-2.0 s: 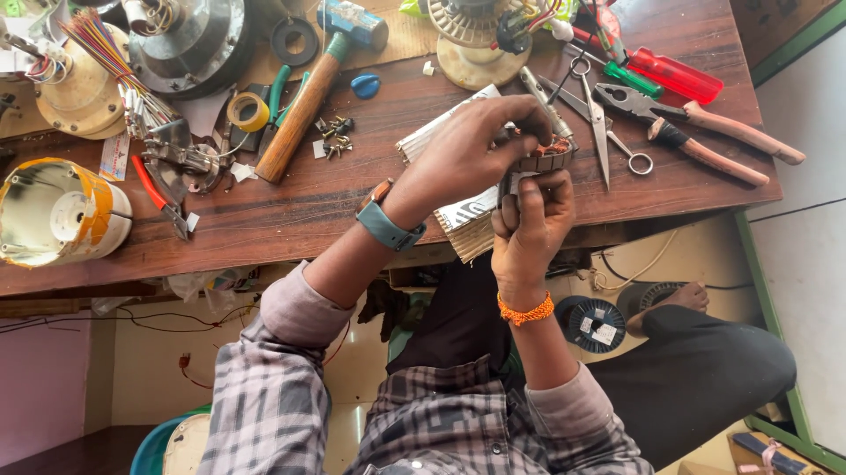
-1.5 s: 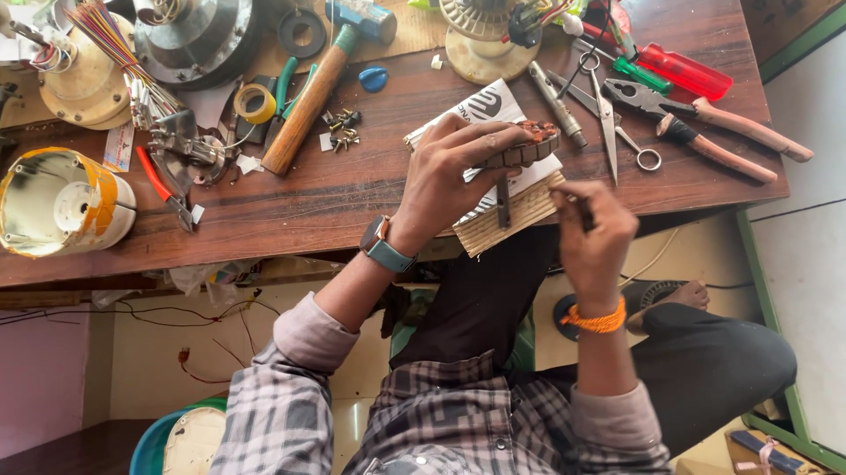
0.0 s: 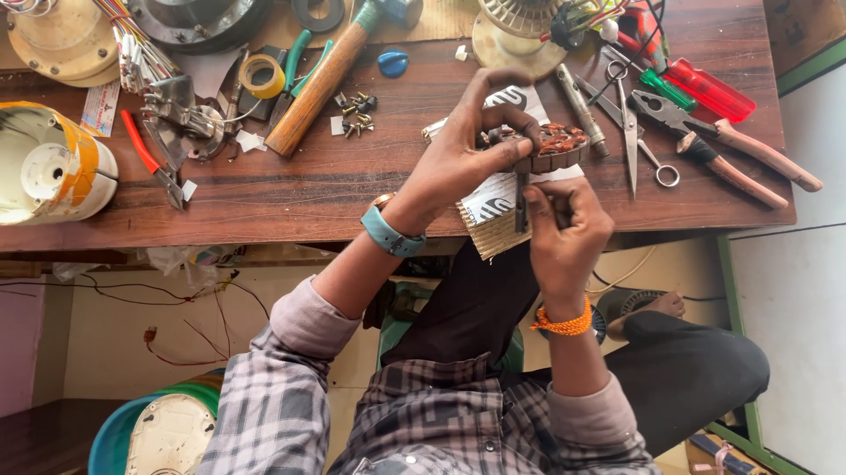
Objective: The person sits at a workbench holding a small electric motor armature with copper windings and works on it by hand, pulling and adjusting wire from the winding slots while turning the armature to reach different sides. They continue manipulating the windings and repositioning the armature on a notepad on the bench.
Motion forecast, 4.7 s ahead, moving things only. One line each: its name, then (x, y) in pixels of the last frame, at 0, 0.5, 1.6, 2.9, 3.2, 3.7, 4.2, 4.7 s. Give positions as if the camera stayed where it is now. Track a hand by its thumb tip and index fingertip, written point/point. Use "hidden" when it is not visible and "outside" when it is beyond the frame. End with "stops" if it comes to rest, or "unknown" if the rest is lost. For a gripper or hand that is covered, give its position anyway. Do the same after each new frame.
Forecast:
motor armature with copper windings: (531, 149) (547, 160) (506, 160) (516, 176) (527, 174) (513, 171) (550, 174) (556, 170)
left hand: (528, 150)/(527, 85) (545, 184)/(567, 143) (522, 155)/(510, 76) (541, 198)/(543, 162) (549, 195)/(549, 160) (523, 157)/(489, 69) (571, 171)/(564, 70) (578, 173)/(567, 55)
right hand: (525, 185)/(535, 190) (625, 193)/(634, 207) (526, 135)/(547, 135) (566, 203)/(567, 205) (583, 167)/(594, 169) (541, 136)/(552, 128) (582, 145)/(597, 135) (582, 132)/(598, 123)

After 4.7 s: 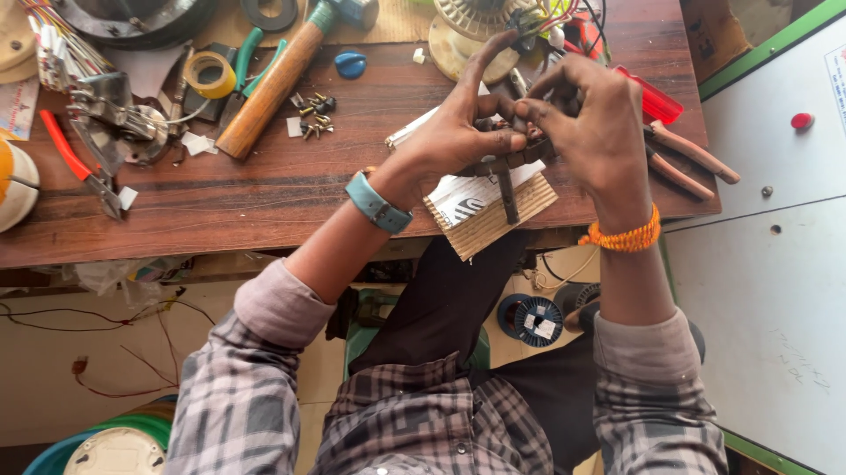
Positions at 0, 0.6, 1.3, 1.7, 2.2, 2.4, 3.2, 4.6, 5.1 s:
motor armature with copper windings: (502, 148) (495, 157) (483, 161) (505, 162) (477, 162) (469, 157) (469, 138) (453, 148) (460, 142)
corrugated cardboard pad with white printed face: (472, 173) (472, 173) (472, 173) (470, 170) (456, 168) (448, 162) stops
left hand: (523, 149)/(506, 32) (505, 166)/(515, 128) (475, 175)/(485, 153) (529, 175)/(538, 134) (482, 176)/(503, 146) (479, 178)/(492, 132) (475, 134)/(479, 64) (470, 118)/(425, 31) (455, 132)/(450, 48)
right hand: (525, 107)/(539, 98) (509, 192)/(507, 194) (502, 199)/(500, 192) (548, 177)/(548, 169) (523, 148)/(527, 143) (510, 131)/(514, 125) (469, 156)/(481, 156) (477, 105)/(487, 99) (459, 166)/(469, 167)

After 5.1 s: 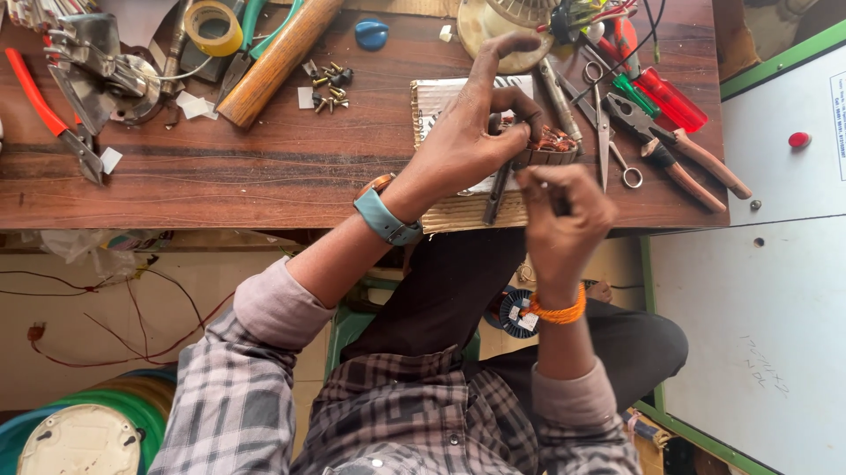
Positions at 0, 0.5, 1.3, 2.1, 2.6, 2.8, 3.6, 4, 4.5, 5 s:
motor armature with copper windings: (525, 144) (537, 157) (522, 152) (535, 145) (534, 153) (541, 157) (525, 148) (539, 142) (572, 164) (577, 160)
left hand: (518, 132)/(532, 35) (555, 185)/(579, 146) (543, 119)/(517, 20) (524, 139)/(543, 108) (550, 182)/(564, 134) (557, 185)/(571, 144) (542, 132)/(520, 22) (555, 147)/(579, 97) (581, 156)/(613, 141) (586, 150)/(617, 144)
right hand: (520, 170)/(530, 173) (560, 196)/(566, 204) (552, 106)/(567, 106) (516, 184)/(520, 191) (546, 205)/(551, 214) (593, 189)/(596, 200) (559, 93)/(571, 92) (545, 166)/(553, 177) (589, 201)/(592, 208) (606, 203)/(604, 212)

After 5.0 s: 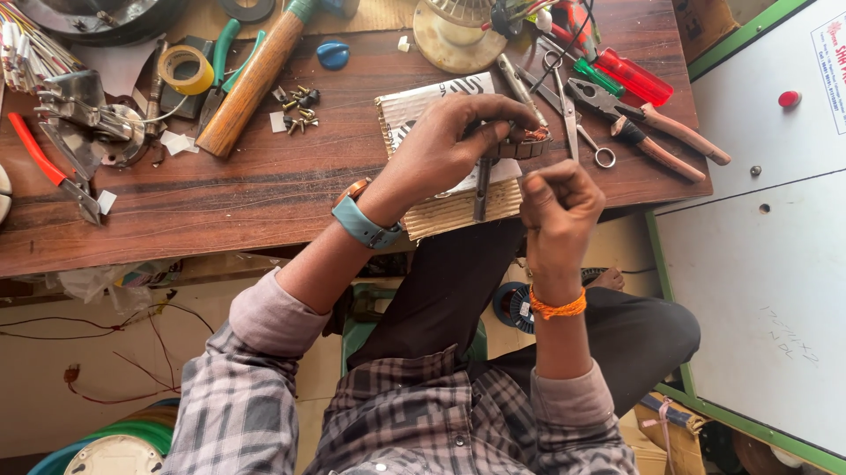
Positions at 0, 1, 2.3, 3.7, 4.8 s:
motor armature with copper windings: (498, 140) (490, 139) (499, 133) (468, 141) (477, 135)
left hand: (505, 129)/(533, 119) (509, 166)/(515, 121) (510, 128)/(521, 105) (495, 161)/(494, 118) (481, 136)/(484, 105)
right hand: (532, 177)/(536, 187) (546, 143)/(555, 150) (510, 159)/(517, 167) (510, 113)/(523, 109) (481, 174)/(486, 174)

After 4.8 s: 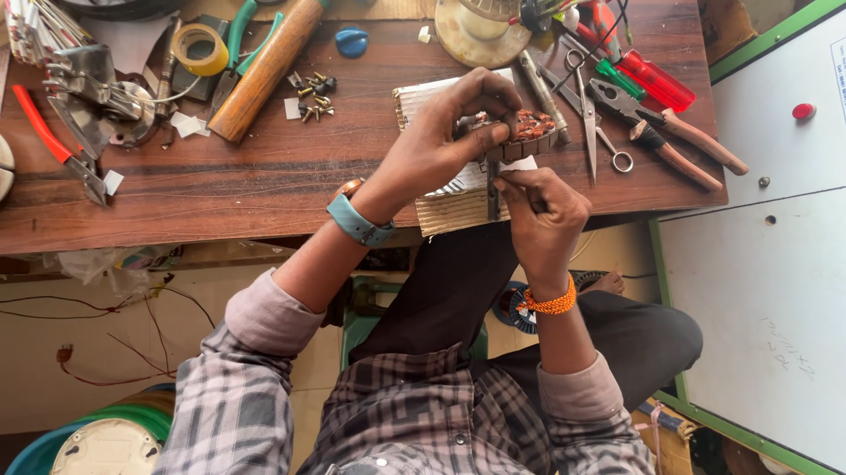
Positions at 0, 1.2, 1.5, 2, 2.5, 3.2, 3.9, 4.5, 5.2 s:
motor armature with copper windings: (504, 136) (511, 134) (516, 135) (519, 38) outside outside (557, 19) (563, 55) (535, 120)
left hand: (508, 136)/(513, 105) (523, 136)/(545, 70) (534, 168)/(553, 96) (526, 33)/outside outside outside (546, 30)/outside (557, 86)/(575, 28) (523, 140)/(562, 96)
right hand: (503, 176)/(508, 176) (509, 185)/(499, 189) (521, 207)/(509, 205) (619, 227)/(592, 229) (592, 178)/(571, 188) (601, 175)/(584, 186) (597, 190)/(582, 200) (652, 196)/(623, 211) (519, 164)/(539, 136)

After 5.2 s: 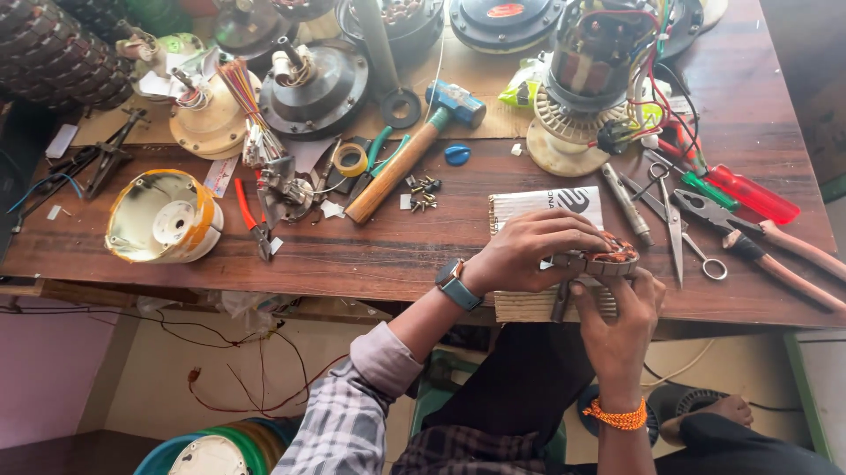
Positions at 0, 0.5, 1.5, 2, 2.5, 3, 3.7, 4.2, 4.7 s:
motor armature with copper windings: (588, 256) (590, 265) (589, 258) (599, 261) (588, 261) (572, 242) (598, 259) (599, 240) (613, 244)
corrugated cardboard pad with white printed face: (549, 253) (549, 253) (549, 253) (549, 253) (549, 253) (549, 253) (558, 261) (567, 251) (567, 251)
left hand: (576, 272)/(606, 244) (583, 281)/(605, 254) (581, 278)/(611, 248) (596, 278)/(625, 261) (583, 277)/(604, 255) (568, 229)/(558, 147) (594, 266)/(601, 199) (593, 237)/(595, 173) (619, 240)/(627, 208)
right hand: (575, 288)/(594, 267) (603, 300)/(606, 290) (617, 318)/(602, 301) (695, 326)/(678, 323) (653, 230)/(653, 224) (593, 195)/(603, 189) (622, 282)/(636, 297) (598, 272)/(616, 284) (615, 279)/(624, 290)

